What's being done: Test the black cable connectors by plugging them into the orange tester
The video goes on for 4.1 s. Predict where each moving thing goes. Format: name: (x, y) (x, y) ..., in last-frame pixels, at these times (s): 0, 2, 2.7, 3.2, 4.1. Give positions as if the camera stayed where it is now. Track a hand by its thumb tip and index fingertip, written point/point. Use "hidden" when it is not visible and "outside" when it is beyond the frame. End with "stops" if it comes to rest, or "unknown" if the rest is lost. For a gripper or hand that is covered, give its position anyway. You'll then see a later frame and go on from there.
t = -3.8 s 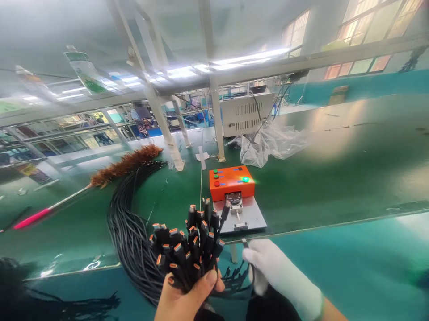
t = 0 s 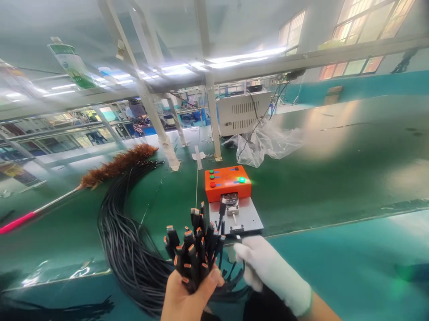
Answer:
bundle of black cables: (193, 259) hidden (225, 254) (207, 260) (190, 273)
right hand: (238, 243)/(244, 256) (246, 243)/(250, 246) unknown

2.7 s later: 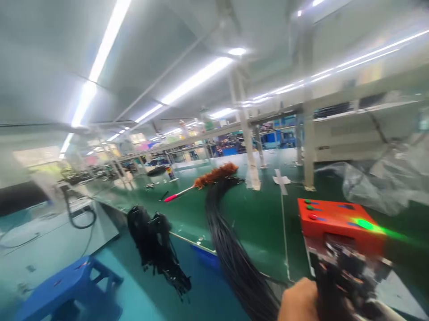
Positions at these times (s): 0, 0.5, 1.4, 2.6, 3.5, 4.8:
bundle of black cables: (339, 290) (319, 278) (299, 277) hidden (299, 269) (307, 279)
left hand: (349, 314)/(347, 310) outside/(346, 299) (335, 303)/(327, 291) unknown

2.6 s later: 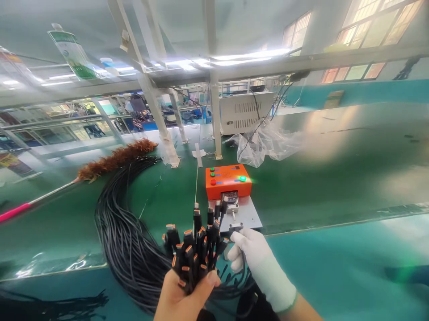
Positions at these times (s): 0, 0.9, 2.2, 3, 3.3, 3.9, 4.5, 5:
bundle of black cables: hidden (193, 255) (197, 265) (201, 266) (198, 267) (196, 267) (195, 267) (192, 264)
right hand: (236, 235)/(236, 245) (262, 245)/(263, 261) (240, 270)/(252, 283) (233, 258)/(245, 276) (265, 256)/(258, 256) (239, 241)/(243, 258) (234, 235)/(239, 252) (232, 234)/(237, 250)

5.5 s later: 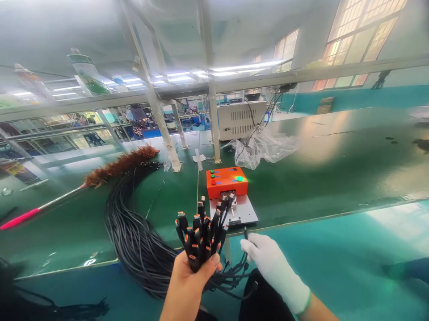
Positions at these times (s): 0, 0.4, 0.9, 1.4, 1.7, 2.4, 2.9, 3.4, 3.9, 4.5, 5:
left hand: (220, 254)/(219, 251) (223, 256)/(219, 244) (222, 260)/(221, 247) (220, 261)/(219, 237) (221, 259)/(218, 249) (225, 250)/(223, 244) (217, 244)/(215, 240) (217, 246)/(210, 237) (228, 255)/(223, 256) (219, 247)/(210, 243) (217, 246)/(211, 243)
right hand: (243, 242)/(250, 257) (244, 221)/(243, 230) (237, 233)/(238, 243) (233, 225)/(234, 237) (232, 224)/(233, 236) (222, 241)/(216, 242) (236, 227)/(233, 240) (234, 222)/(231, 234) (240, 227)/(230, 224) (237, 231)/(233, 240) (236, 226)/(230, 232)

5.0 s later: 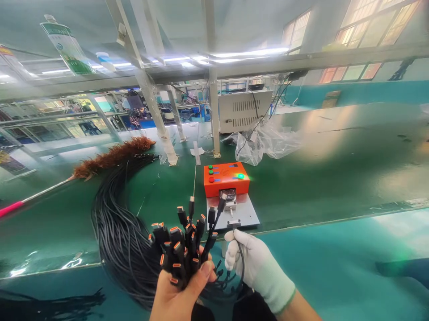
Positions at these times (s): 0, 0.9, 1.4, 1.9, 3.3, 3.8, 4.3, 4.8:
bundle of black cables: (182, 255) (188, 257) (172, 262) (183, 256) (197, 254) (188, 249) (199, 252) (175, 261)
left hand: (212, 262)/(205, 255) (213, 263)/(209, 261) (203, 261)/(199, 258) (209, 267)/(206, 258) (220, 254)/(218, 253) (211, 256)/(210, 256) (220, 265)/(220, 264) (205, 263)/(208, 271)
right hand: (234, 230)/(227, 237) (237, 233)/(231, 245) (234, 233)/(230, 240) (232, 232)/(229, 240) (234, 228)/(232, 238) (234, 237)/(233, 249) (218, 251)/(210, 249) (233, 237)/(237, 247)

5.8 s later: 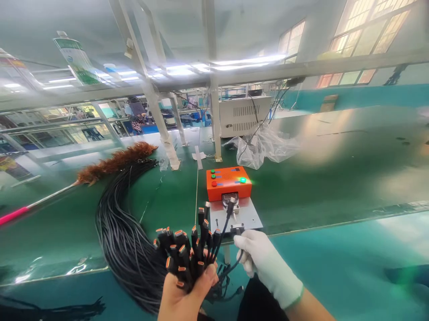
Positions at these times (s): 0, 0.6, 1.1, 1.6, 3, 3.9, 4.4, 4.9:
bundle of black cables: (190, 259) (188, 271) (192, 270) (195, 262) (199, 259) (192, 261) (193, 263) (192, 257)
left hand: (218, 265)/(210, 259) (217, 272)/(211, 267) (224, 273)/(214, 267) (221, 273)/(216, 271) (220, 266)/(219, 264) (217, 265)/(215, 260) (218, 268)/(218, 262) (214, 263)/(217, 282)
right hand: (236, 241)/(241, 249) (242, 228)/(238, 242) (237, 232)/(236, 247) (235, 242)/(236, 254) (236, 233)/(236, 245) (246, 235)/(242, 246) (240, 236)/(236, 245) (240, 238)/(237, 248)

